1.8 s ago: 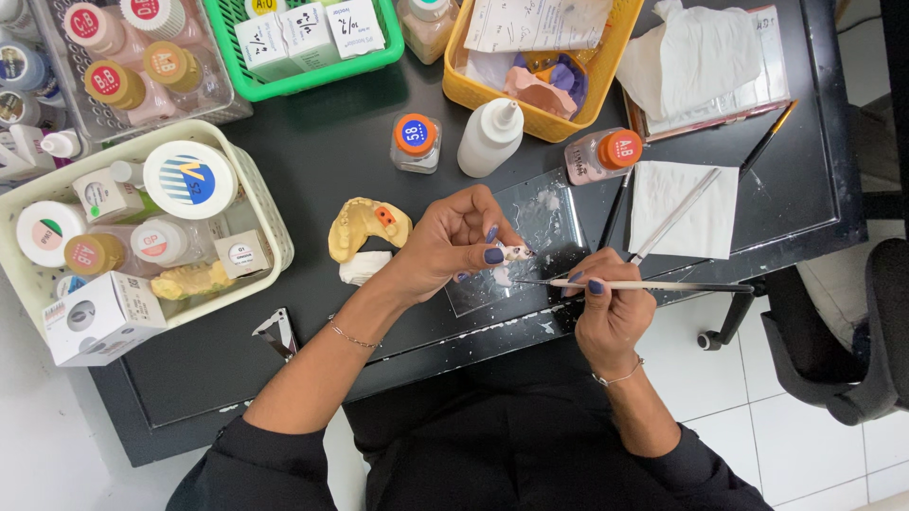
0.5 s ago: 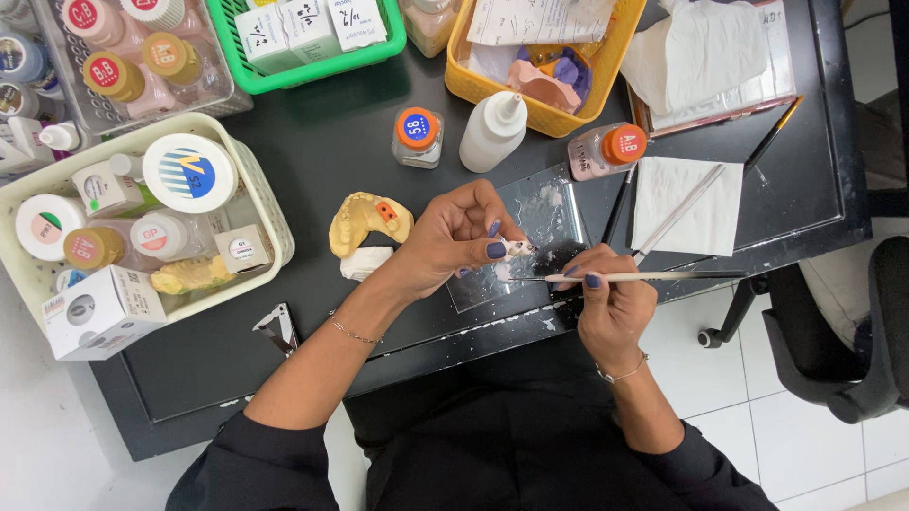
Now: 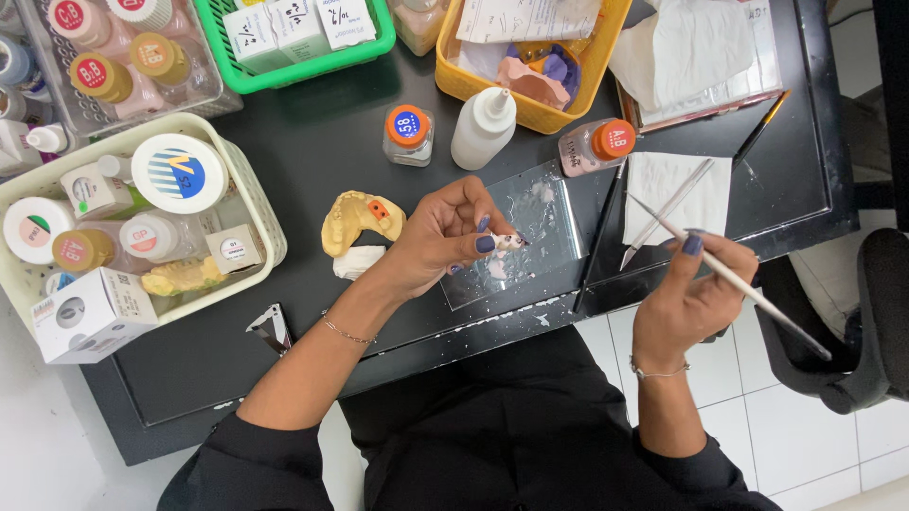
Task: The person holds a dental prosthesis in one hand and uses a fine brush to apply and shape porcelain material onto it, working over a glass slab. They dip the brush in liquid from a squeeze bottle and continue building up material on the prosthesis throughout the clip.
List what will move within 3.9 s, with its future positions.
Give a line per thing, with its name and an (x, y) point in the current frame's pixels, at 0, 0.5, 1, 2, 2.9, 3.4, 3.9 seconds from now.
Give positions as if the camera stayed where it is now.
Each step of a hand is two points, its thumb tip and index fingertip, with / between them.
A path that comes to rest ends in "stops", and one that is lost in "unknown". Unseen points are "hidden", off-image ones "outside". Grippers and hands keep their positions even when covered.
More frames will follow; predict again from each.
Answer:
fine white-handled brush: (726, 274) (644, 260) (639, 264) (737, 247) (639, 272) stops
right hand: (692, 243)/(695, 244) (600, 235)/(597, 232) (590, 241)/(597, 237) (704, 218)/(707, 227) (646, 267)/(613, 270) (626, 265)/(604, 270) (639, 263)/(614, 268)

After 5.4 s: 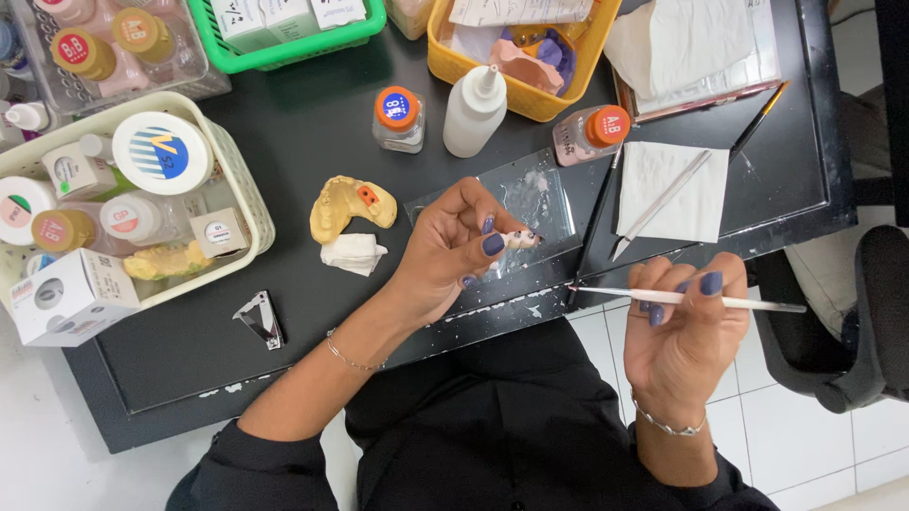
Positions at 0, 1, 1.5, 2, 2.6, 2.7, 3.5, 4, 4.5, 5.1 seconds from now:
small white dental bridge prosthesis: (518, 240) (574, 359) (577, 359) (576, 361) (576, 368) (575, 367) (588, 362) (588, 367) (591, 372) (597, 384)
fine white-handled brush: (689, 298) (700, 441) (671, 440) (679, 430) (665, 438) (663, 436) (743, 409) (736, 415) (737, 424) (760, 431)
left hand: (496, 241)/(480, 227) (547, 369)/(532, 333) (556, 376)/(536, 339) (553, 373)/(545, 337) (557, 388)/(543, 349) (559, 388)/(542, 349) (557, 364)/(547, 339) (560, 364)/(548, 343) (562, 373)/(549, 350) (587, 399)/(549, 361)
right hand: (713, 285)/(690, 314) (710, 457)/(717, 440) (675, 443)/(685, 428) (655, 407)/(695, 411) (626, 388)/(667, 396) (622, 395)/(659, 402) (719, 398)/(722, 385) (701, 398)/(707, 390) (700, 407)/(707, 397) (748, 420)/(744, 400)

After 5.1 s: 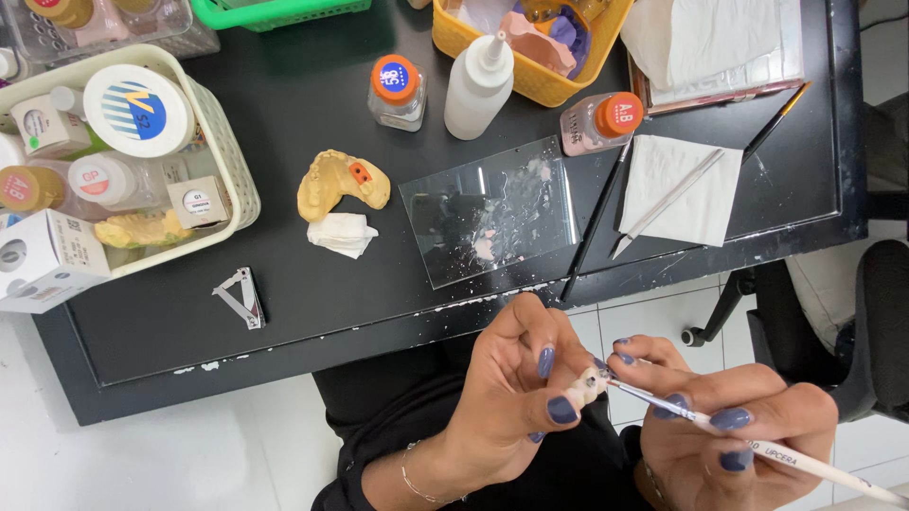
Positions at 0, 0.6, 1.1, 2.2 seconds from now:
left hand: (575, 402)/(538, 359) (580, 414)/(534, 356) (580, 419)/(532, 361) (578, 428)/(534, 368)

